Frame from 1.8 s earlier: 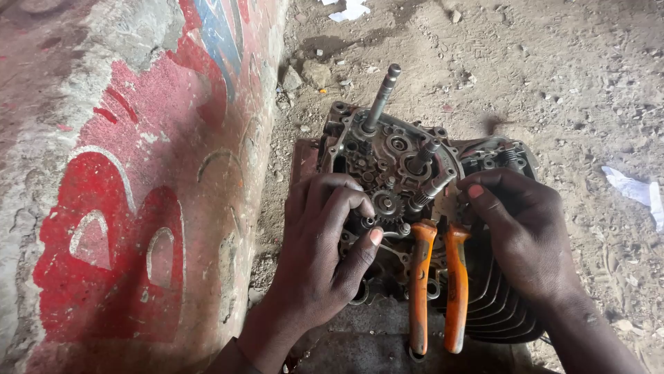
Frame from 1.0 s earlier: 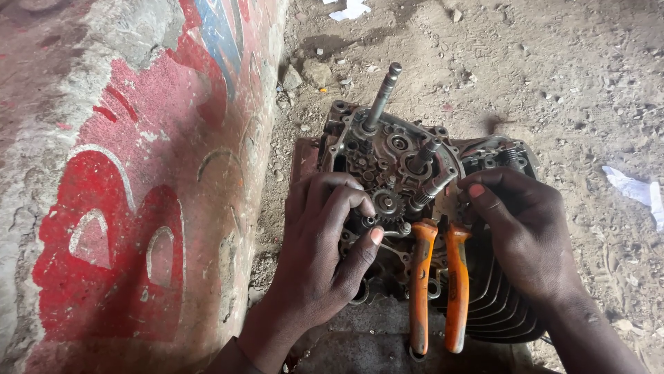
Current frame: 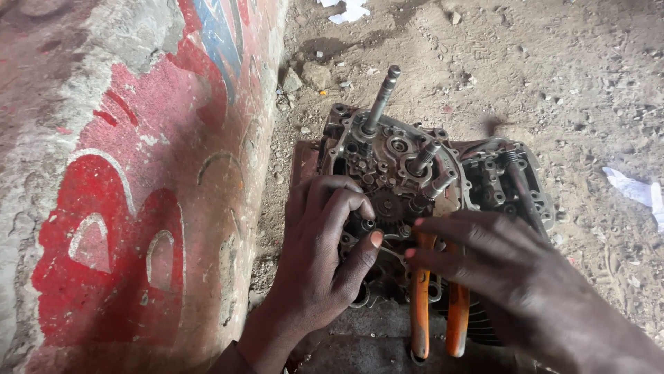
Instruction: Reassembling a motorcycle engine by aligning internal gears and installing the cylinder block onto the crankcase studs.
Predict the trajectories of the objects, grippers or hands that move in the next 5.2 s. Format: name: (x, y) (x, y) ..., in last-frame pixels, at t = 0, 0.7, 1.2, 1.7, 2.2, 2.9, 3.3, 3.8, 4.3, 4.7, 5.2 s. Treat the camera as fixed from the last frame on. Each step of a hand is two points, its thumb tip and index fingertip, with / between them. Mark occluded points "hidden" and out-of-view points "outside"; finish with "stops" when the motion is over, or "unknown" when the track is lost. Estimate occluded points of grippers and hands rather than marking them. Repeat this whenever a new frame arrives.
orange-handled pliers: (440, 260) (637, 184) (604, 208) (573, 218) (547, 227) (552, 227) (528, 225) (528, 236) (538, 239) (458, 242) (340, 150)
engine crankcase with finned cylinder: (396, 204) (396, 204) (396, 204) (396, 204) (396, 204) (396, 204) (396, 204) (397, 208) (395, 209) (391, 209) (377, 207)
left hand: (378, 233)/(366, 221) (384, 234)/(370, 226) (383, 234)/(370, 222) (381, 235)/(370, 224) (384, 233)/(372, 222) (385, 234)/(370, 223) (360, 218)/(367, 222) (347, 212)/(344, 243) (361, 272)/(350, 226) (360, 245)/(309, 182) (343, 243)/(344, 215)
right hand: (487, 285)/(413, 256) outside outside (643, 173)/(625, 151) (583, 138)/(571, 165) (589, 150)/(570, 172) (546, 154)/(538, 175) (636, 146)/(593, 162) (582, 196)/(547, 223) (578, 180)/(516, 165) (361, 29)/(366, 67)

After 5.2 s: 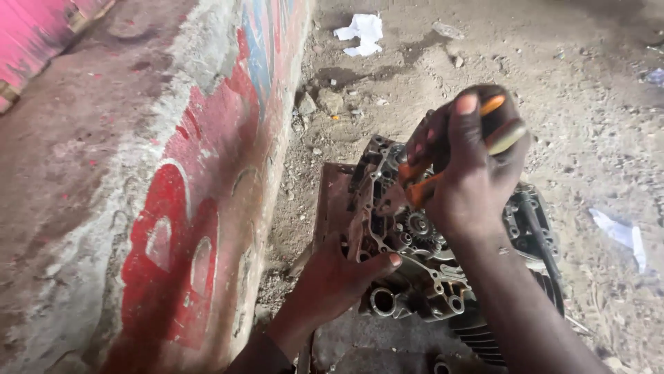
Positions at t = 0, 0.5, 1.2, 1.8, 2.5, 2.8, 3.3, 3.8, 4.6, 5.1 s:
orange-handled pliers: (425, 179) (426, 170) (536, 228) (519, 257) (510, 269) (510, 270) (602, 238) (553, 219) (547, 218) (547, 218)
left hand: (398, 255)/(388, 232) (391, 254)/(353, 187) (398, 260)/(372, 201) (394, 252)/(353, 204) (393, 262)/(368, 202) (395, 262)/(385, 220) (393, 263)/(382, 213) (392, 261)/(378, 220) (394, 261)/(382, 215) (386, 260)/(377, 211)
right hand: (466, 97)/(448, 117) (454, 87)/(437, 117) (618, 188)/(622, 148) (556, 202)/(544, 195) (523, 206)/(517, 188) (524, 208)/(518, 189) (607, 223)/(597, 224) (621, 204)/(634, 188) (657, 217)/(639, 209) (516, 252)/(515, 251)

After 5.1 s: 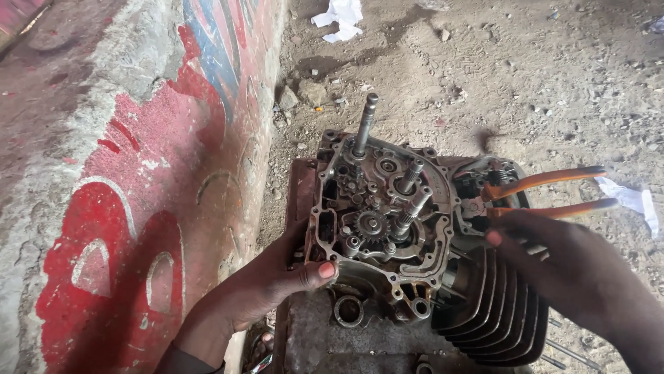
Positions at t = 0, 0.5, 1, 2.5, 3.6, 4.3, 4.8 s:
engine crankcase with finned cylinder: (383, 224) (387, 223) (386, 226) (374, 225) (325, 244) (308, 225) (335, 207)
left hand: (332, 268)/(336, 210) (329, 240)/(329, 205) (334, 226)/(336, 215) (312, 236)/(301, 217) (252, 176)/(253, 157) (232, 190)/(230, 177) (273, 252)/(248, 216)
right hand: (492, 240)/(493, 239) (481, 252)/(491, 251) (472, 242)/(484, 248) (551, 371)/(514, 344) (510, 318)/(496, 273) (487, 182)/(488, 162) (485, 72)/(464, 52)

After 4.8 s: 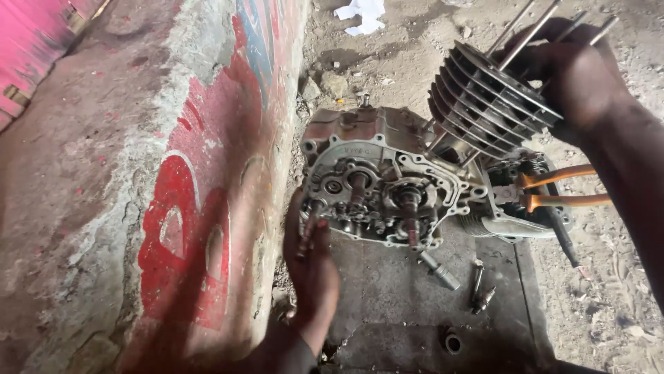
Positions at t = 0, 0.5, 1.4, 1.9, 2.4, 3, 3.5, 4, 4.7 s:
engine crankcase with finned cylinder: (382, 185) (386, 171) (385, 187) (389, 190) (392, 188) (392, 187) (392, 187) (389, 188) (384, 186)
gear shift shaft with lever plate: (556, 225) (556, 225) (556, 225) (556, 225) (556, 225) (576, 180) (592, 142) (602, 171) (482, 243)
left hand: (324, 222)/(301, 190) (306, 169)/(277, 127) (355, 191)/(314, 132) (352, 185)/(335, 137) (353, 181)/(333, 139) (350, 181)/(332, 140) (351, 183)/(331, 141) (348, 179)/(330, 140) (346, 172)/(328, 135)
right hand: (527, 67)/(508, 49) (524, 44)/(505, 60) (491, 47)/(457, 37) (514, 8)/(504, 19) (535, 179)/(536, 153) (506, 169)/(504, 157) (586, 113)/(581, 106) outside/(643, 89) (478, 219)/(487, 187)

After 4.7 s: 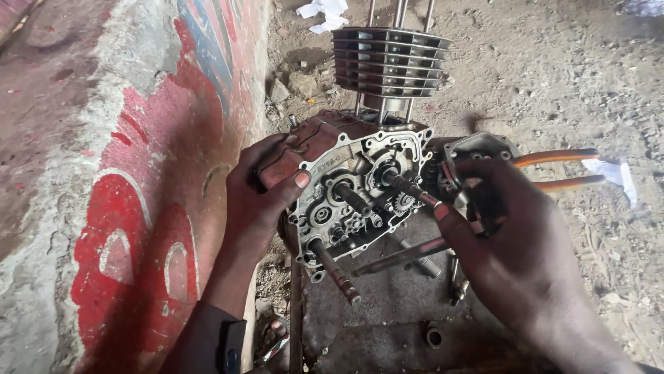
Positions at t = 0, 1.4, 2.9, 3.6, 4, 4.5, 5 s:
engine crankcase with finned cylinder: (348, 187) (349, 188) (354, 202) stops
gear shift shaft with lever plate: (425, 248) (383, 276) (410, 276) (405, 271) (395, 269) (380, 260) (376, 258)
left hand: (304, 176)/(285, 138) (303, 176)/(284, 138) (295, 172)/(286, 171) (300, 177)/(294, 162) stops
right hand: (441, 213)/(448, 178) (413, 251)/(416, 279) (437, 245)/(439, 262) (431, 239)/(436, 264) (407, 246)/(415, 256) (387, 237)/(391, 235) (379, 233)/(384, 217)

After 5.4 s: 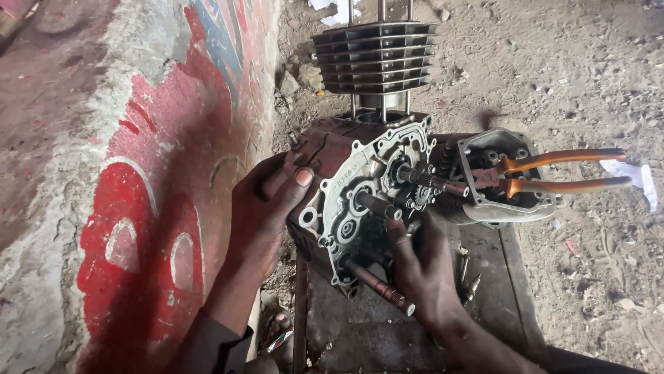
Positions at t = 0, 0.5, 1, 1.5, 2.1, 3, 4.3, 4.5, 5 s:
gear shift shaft with lever plate: (384, 260) (387, 263) (390, 265) (390, 266) (387, 265) hidden (390, 246) stops
left hand: (308, 175)/(307, 156) (308, 172)/(308, 156) (304, 173)/(302, 157) (305, 174)/(303, 157) (305, 175)/(302, 155) (304, 176)/(301, 154) (303, 180)/(299, 162) (304, 191)/(289, 171) (297, 167)/(316, 163)
right hand: (388, 224)/(395, 236) (385, 229)/(394, 198) (418, 257)/(388, 239) (413, 258)/(393, 232) (409, 262)/(394, 229) (379, 270)/(405, 206) (445, 160)/(427, 136) (442, 138)/(414, 128) (443, 138)/(406, 141)

